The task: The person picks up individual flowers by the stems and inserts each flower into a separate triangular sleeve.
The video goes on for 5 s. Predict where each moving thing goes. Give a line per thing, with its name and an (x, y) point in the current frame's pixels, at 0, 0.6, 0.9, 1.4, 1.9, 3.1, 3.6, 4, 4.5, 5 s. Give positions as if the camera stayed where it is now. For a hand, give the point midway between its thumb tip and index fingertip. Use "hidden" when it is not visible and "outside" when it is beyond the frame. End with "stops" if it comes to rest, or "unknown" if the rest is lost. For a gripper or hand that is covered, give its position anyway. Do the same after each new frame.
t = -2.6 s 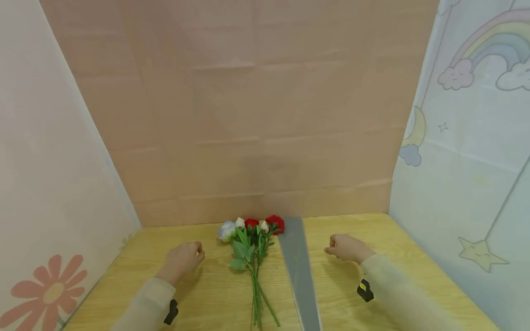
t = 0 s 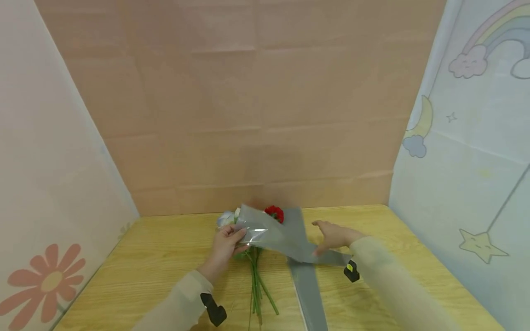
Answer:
translucent gray triangular sleeve: (286, 242) (278, 238) (279, 239) (278, 237) (281, 238) (283, 238) (284, 238) (284, 239) (286, 234) (289, 231)
left hand: (249, 232) (255, 231) (260, 234) (257, 223) (259, 233) (264, 239) (264, 239) (262, 240) (250, 227) (254, 259)
right hand: (313, 242) (280, 238) (281, 239) (278, 238) (284, 238) (286, 238) (285, 239) (285, 241) (289, 236) (293, 233)

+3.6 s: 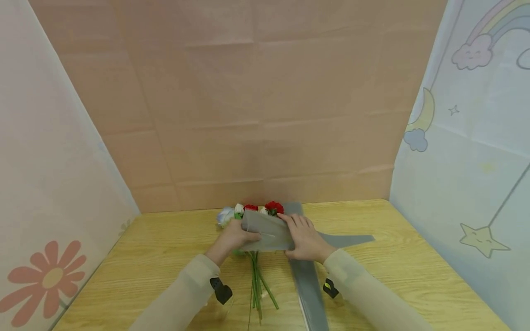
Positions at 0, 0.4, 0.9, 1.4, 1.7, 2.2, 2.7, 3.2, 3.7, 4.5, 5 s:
translucent gray triangular sleeve: (283, 234) (284, 235) (285, 230) (288, 227) stops
red rose with long stem: (251, 209) (251, 209) (251, 209) (251, 209) (251, 209) (251, 208) (264, 186) (143, 132) (84, 150) (91, 153) (187, 176)
left hand: (263, 235) (261, 236) (249, 223) (253, 255) (254, 253) (257, 250) (254, 235) (209, 188) (193, 186) (202, 190) (249, 212)

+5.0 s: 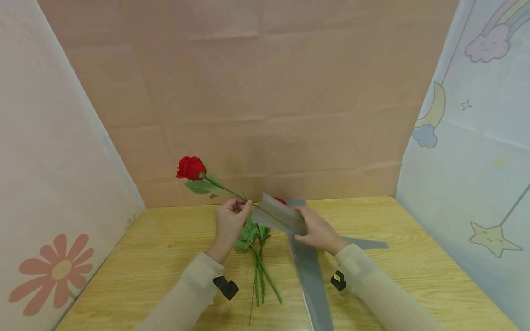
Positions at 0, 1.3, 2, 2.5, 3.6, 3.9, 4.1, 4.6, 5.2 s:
translucent gray triangular sleeve: (292, 221) (294, 221) (294, 219) (293, 218) (298, 212) (300, 212) (300, 212) (298, 213) (300, 219)
red rose with long stem: (192, 168) (206, 173) (210, 176) (221, 181) (222, 182) (220, 189) (217, 195) (214, 202) (216, 189)
left hand: (253, 206) (252, 198) (255, 200) (255, 212) (264, 212) (265, 213) (267, 219) (274, 219) (272, 212)
right hand: (296, 224) (298, 223) (298, 221) (296, 220) (303, 216) (305, 215) (306, 215) (304, 217) (298, 197)

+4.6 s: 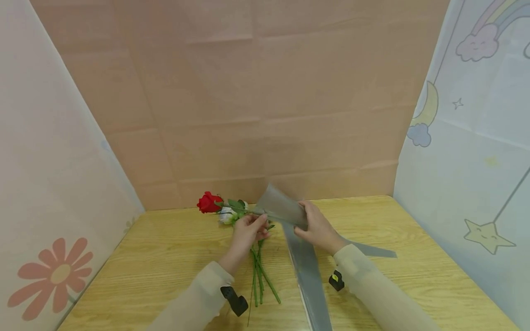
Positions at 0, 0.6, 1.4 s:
translucent gray triangular sleeve: (294, 213) (295, 218) (282, 202)
red rose with long stem: (210, 203) (212, 190) (241, 108)
left hand: (270, 219) (267, 213) (269, 164)
right hand: (300, 217) (294, 197) (302, 170)

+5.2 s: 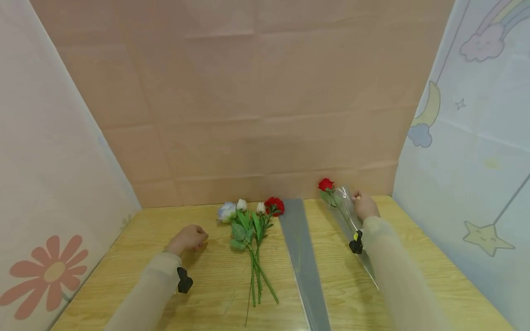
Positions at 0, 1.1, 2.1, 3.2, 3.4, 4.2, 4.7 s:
translucent gray triangular sleeve: (349, 223) (360, 233) (361, 238) stops
red rose with long stem: (326, 186) (336, 195) stops
translucent gray triangular sleeve: (300, 252) (300, 252) (301, 253) (313, 251) (317, 253) (302, 230) (290, 222)
left hand: (207, 239) (207, 238) (208, 240) (209, 239) (210, 239) (249, 238) (252, 208)
right hand: (360, 200) (350, 193) (309, 234) (313, 234) (315, 233) (287, 208) (288, 214)

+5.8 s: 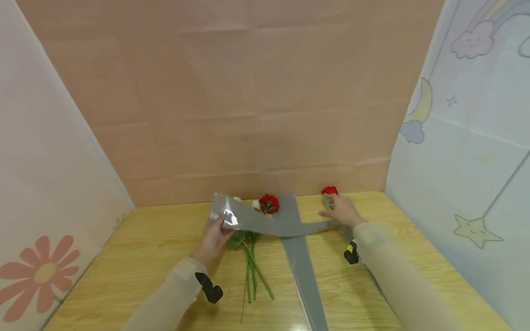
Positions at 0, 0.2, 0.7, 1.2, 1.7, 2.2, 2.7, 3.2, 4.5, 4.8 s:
translucent gray triangular sleeve: (263, 223) (266, 226) (264, 216) (270, 218) (270, 218) (274, 219) (274, 221) (274, 220) (276, 218) (278, 217)
left hand: (225, 214) (233, 213) (235, 205) (238, 208) (240, 212) (243, 207) (249, 214) (242, 207) (244, 207) (243, 211)
right hand: (325, 208) (293, 222) (274, 224) (277, 221) (279, 222) (285, 225) (287, 226) (287, 228) (289, 226) (293, 225)

